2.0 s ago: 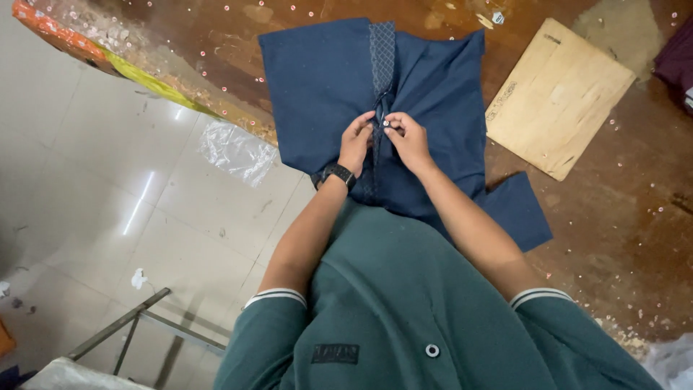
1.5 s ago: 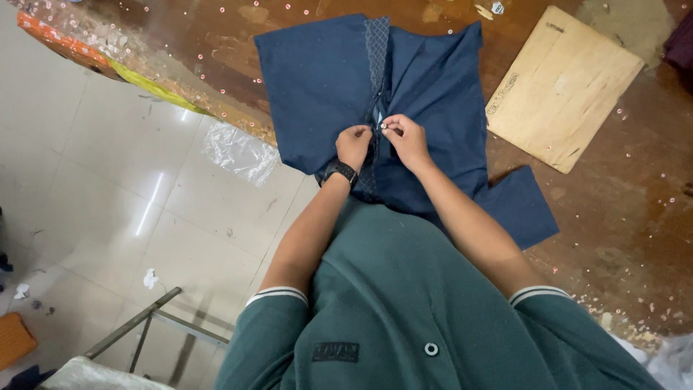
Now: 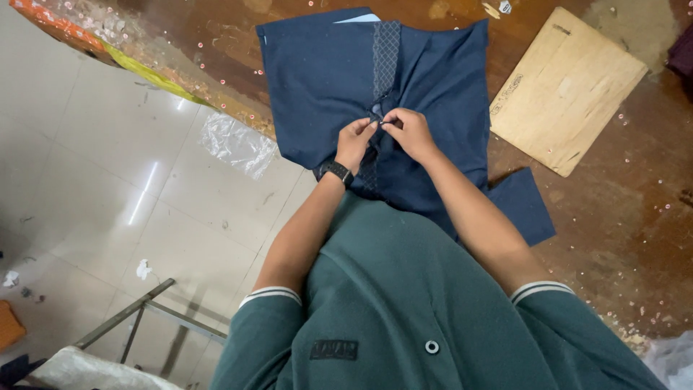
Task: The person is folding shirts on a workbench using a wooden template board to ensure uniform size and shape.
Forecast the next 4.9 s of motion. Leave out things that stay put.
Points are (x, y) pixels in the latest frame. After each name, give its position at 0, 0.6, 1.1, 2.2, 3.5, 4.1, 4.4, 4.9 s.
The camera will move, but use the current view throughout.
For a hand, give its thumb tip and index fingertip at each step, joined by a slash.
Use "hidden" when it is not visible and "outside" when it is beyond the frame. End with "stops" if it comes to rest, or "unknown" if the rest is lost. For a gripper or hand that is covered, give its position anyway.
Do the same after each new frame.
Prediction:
navy blue shirt: (381, 114) (382, 114) (384, 108) (382, 105) (385, 104) (387, 95) (391, 83) (395, 59)
left hand: (376, 122)/(373, 123) (376, 124)/(378, 122) (378, 120)/(381, 118) (382, 123)/(377, 124) (381, 116)/(382, 113) (383, 35)/(381, 17) (404, 15)/outside outside
right hand: (383, 128)/(384, 122) (385, 128)/(385, 124) (387, 127)/(386, 122) (386, 122)/(380, 114) (390, 119)/(388, 102) (421, 64)/(428, 49) (424, 57)/(431, 44) (428, 44)/(434, 33)

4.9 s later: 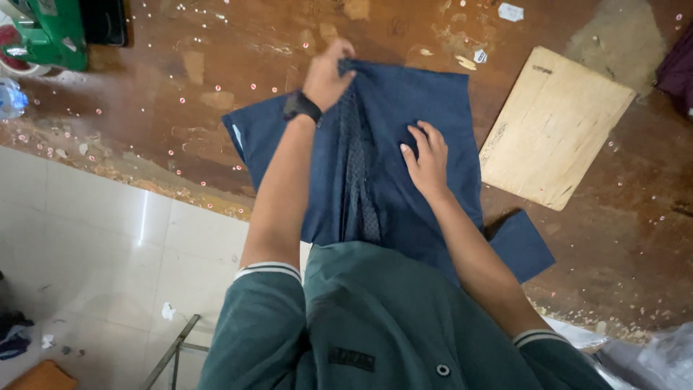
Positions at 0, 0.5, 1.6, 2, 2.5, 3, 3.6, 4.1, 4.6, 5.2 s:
navy blue shirt: (374, 163) (371, 167) (371, 158) (374, 163) (384, 196) (373, 166) (377, 151) (380, 170) (380, 190) outside
left hand: (350, 76)/(352, 57) (326, 72)/(326, 55) (321, 62)/(311, 58) (323, 122)/(308, 94) (310, 150)/(294, 137) (322, 141)/(307, 114) (356, 198)/(351, 174) (368, 284)/(359, 262) (326, 283)/(325, 271) outside
right hand: (405, 145)/(409, 128) (403, 153)/(412, 134) (393, 169)/(394, 154) (395, 183)/(396, 166) (444, 261)/(455, 249) (433, 198)/(450, 186) (424, 210)/(438, 186) (465, 234)/(460, 214) (477, 240)/(468, 226) outside

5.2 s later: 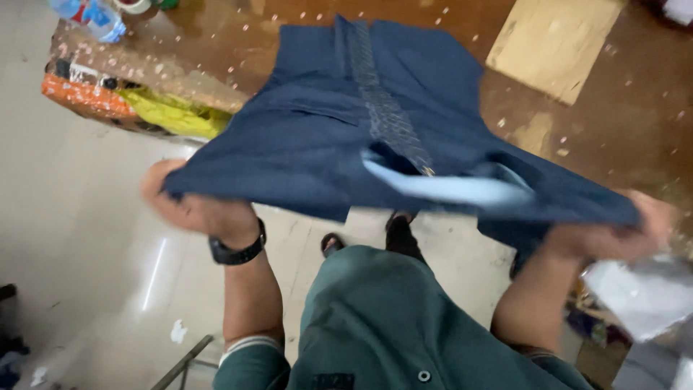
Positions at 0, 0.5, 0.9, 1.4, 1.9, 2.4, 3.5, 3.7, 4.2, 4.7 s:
navy blue shirt: (384, 130) (410, 212) (407, 249) (543, 246) (475, 63) (406, 64) (420, 59) stops
wooden template board: (554, 41) (554, 41) (554, 41) (554, 41) (554, 41) (554, 41) (554, 41) (554, 41) (577, 39) hidden
left hand: (176, 183)/(184, 172) (169, 190)/(178, 180) (267, 222)/(264, 216) (408, 200)/(412, 196) (312, 88)/(308, 99) (290, 42)/(282, 22) (340, 13)/outside (410, 18)/outside (486, 41)/(499, 22) (308, 36)/(302, 24)
right hand: (640, 198)/(631, 199) (647, 240)/(649, 244) (563, 304)/(563, 297) (668, 298)/(655, 295) unknown

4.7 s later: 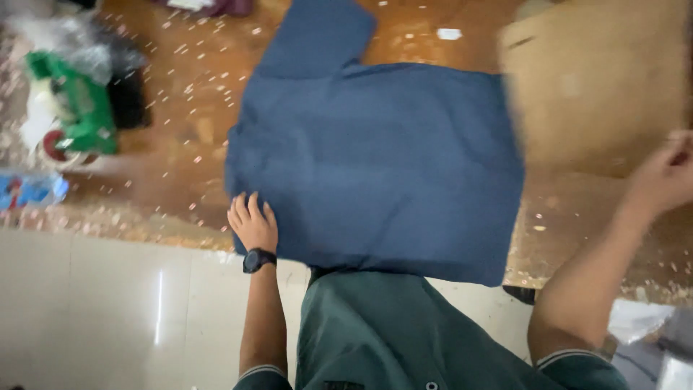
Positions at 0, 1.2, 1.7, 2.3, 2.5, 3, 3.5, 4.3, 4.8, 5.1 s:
navy blue shirt: (374, 168) (374, 168) (391, 192) (391, 208) (390, 198) (393, 142) (399, 110) (384, 163) (381, 176) (381, 176)
wooden template board: hidden (287, 161) (273, 148) stops
left hand: (269, 202)/(260, 191) (219, 202)/(207, 189) (271, 276)/(270, 267) (255, 292)/(256, 284) (245, 241)/(234, 234) (293, 170)/(288, 154) (319, 115)/(315, 98) (262, 167)/(249, 175) (333, 175)/(335, 154) (352, 184)/(354, 161)

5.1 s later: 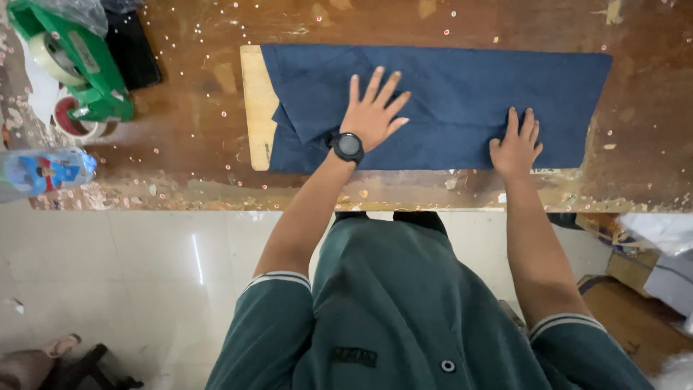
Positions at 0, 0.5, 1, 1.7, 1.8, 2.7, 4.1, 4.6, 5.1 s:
navy blue shirt: (433, 110) (433, 110) (425, 104) (401, 114) (402, 112) (341, 112) (319, 109) (325, 110) (328, 117)
wooden template board: (258, 108) (258, 108) (258, 108) (258, 108) (258, 108) (258, 108) (381, 144) stops
left hand: (409, 118)/(409, 90) (534, 117)/(545, 84) (578, 174)/(595, 130) (468, 156)/(449, 159) (449, 158)/(439, 161) (361, 161)/(358, 162) (330, 197)/(313, 190) (329, 183)/(325, 184) (309, 145)/(296, 133)
right hand: (499, 140)/(514, 110) (577, 109)/(584, 92) (610, 63)/(618, 41) (510, 77)/(501, 61) (511, 100)/(498, 92) (343, 108)/(345, 100) (402, 89)/(398, 76) (394, 97)/(393, 77) (394, 155)/(392, 155)

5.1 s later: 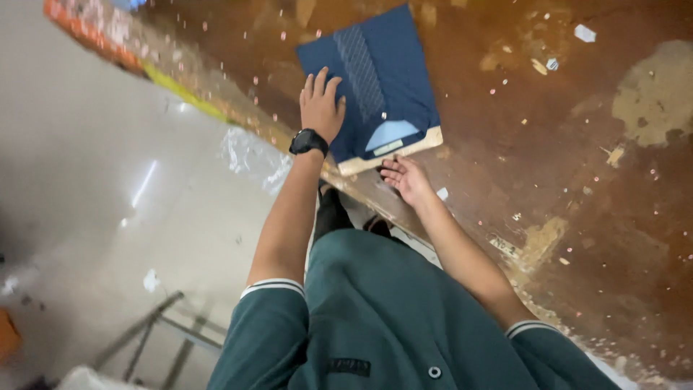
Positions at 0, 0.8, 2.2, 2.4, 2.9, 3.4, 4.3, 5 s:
navy blue shirt: (370, 85) (399, 49) outside outside outside outside hidden hidden
wooden template board: (392, 155) (519, 199) (526, 178) (526, 178) (526, 178) (526, 178) hidden hidden
left hand: (341, 99)/(338, 80) (390, 43)/(395, 25) (400, 16)/outside outside outside (368, 53)/(382, 35) outside outside
right hand: (399, 158)/(398, 158) (480, 248)/(488, 253) (476, 59)/(478, 27) outside outside (415, 68)/(410, 57) (228, 331)/(223, 325) outside

